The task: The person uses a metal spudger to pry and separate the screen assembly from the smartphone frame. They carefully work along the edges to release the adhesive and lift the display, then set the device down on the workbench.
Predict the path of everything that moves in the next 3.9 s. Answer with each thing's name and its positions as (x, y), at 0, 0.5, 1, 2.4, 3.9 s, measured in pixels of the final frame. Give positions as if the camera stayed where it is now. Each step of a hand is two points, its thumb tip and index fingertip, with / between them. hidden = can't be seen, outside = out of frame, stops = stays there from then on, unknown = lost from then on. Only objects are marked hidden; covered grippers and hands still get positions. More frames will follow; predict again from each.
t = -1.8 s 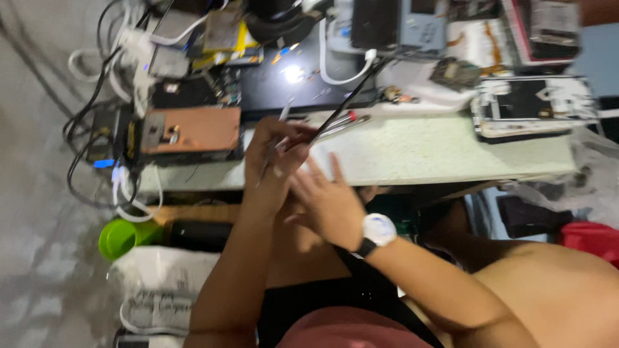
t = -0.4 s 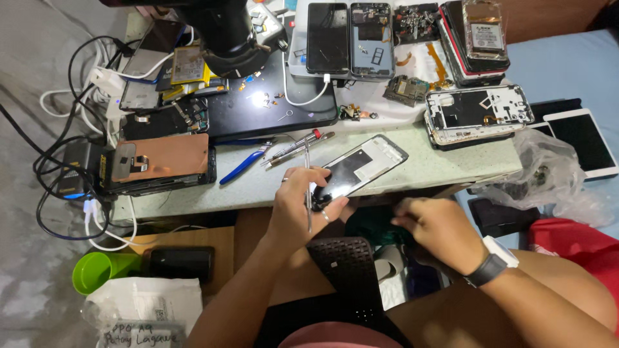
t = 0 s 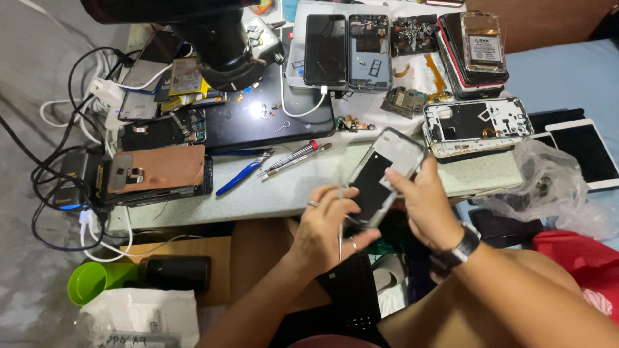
smartphone frame with black and silver panel: (384, 178) (377, 189) (380, 187) (374, 182) (374, 178)
thin metal spudger: (340, 224) (318, 159) (332, 184) (322, 200) (333, 196)
left hand: (372, 232)/(352, 208) (331, 148)/(341, 133) (354, 169)/(352, 160) (337, 187)/(339, 178) (347, 180)/(347, 174)
right hand: (388, 171)/(398, 154) (381, 171)/(382, 151) (384, 173)/(385, 145) (362, 197)/(360, 156) (363, 197)/(362, 158)

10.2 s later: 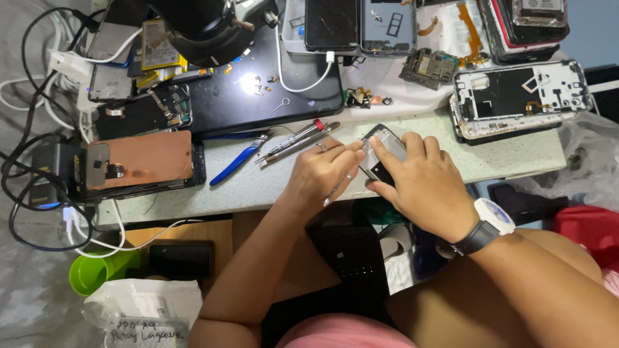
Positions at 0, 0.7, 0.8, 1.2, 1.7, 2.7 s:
thin metal spudger: (342, 179) (338, 185) (339, 184) (346, 178) (336, 191) (350, 185)
left hand: (354, 168)/(357, 156) (350, 174)/(355, 159) (352, 170)/(357, 157) (358, 168)/(363, 154) (353, 174)/(349, 172) (360, 174)/(364, 158)

